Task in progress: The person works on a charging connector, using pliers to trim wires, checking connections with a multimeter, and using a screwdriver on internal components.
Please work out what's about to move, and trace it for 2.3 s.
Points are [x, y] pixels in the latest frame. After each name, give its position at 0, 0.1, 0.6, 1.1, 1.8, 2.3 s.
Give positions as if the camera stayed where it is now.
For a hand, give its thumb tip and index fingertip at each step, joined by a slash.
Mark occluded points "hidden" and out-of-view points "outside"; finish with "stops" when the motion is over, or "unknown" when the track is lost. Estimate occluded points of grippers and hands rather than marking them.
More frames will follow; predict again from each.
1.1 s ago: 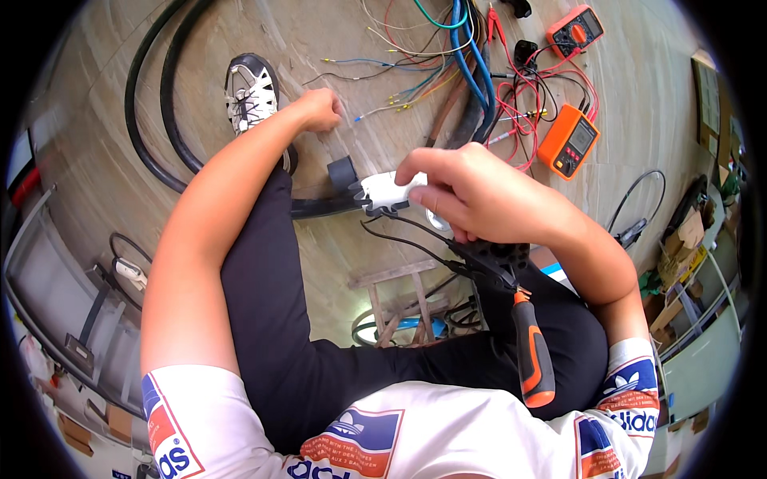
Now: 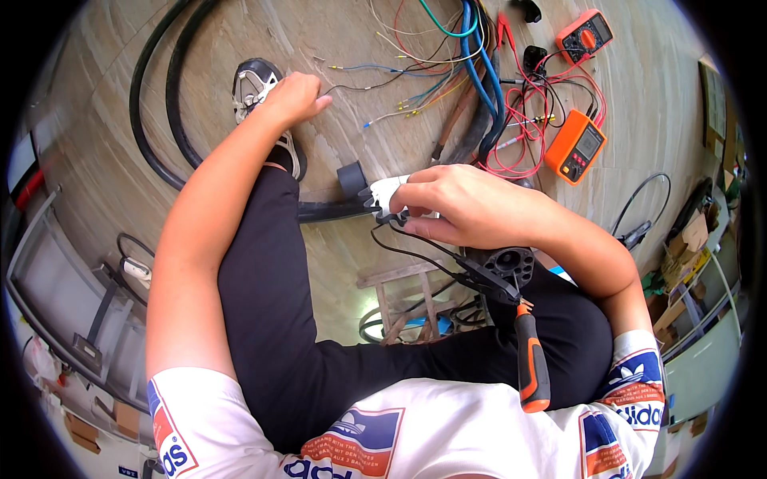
thin red wire with yellow tip: [399, 40] [399, 40] [399, 40] [414, 41] [399, 75] [454, 85]
left hand: [321, 99]/[313, 92] [322, 85]/[315, 76] [367, 64]/[377, 42] [394, 23]/[375, 7] [358, 61]/[356, 60] [405, 93]/[404, 97]
right hand: [414, 230]/[403, 210] [414, 229]/[402, 212] [409, 223]/[402, 212] [405, 232]/[400, 221] [406, 228]/[401, 211] [420, 197]/[418, 141]

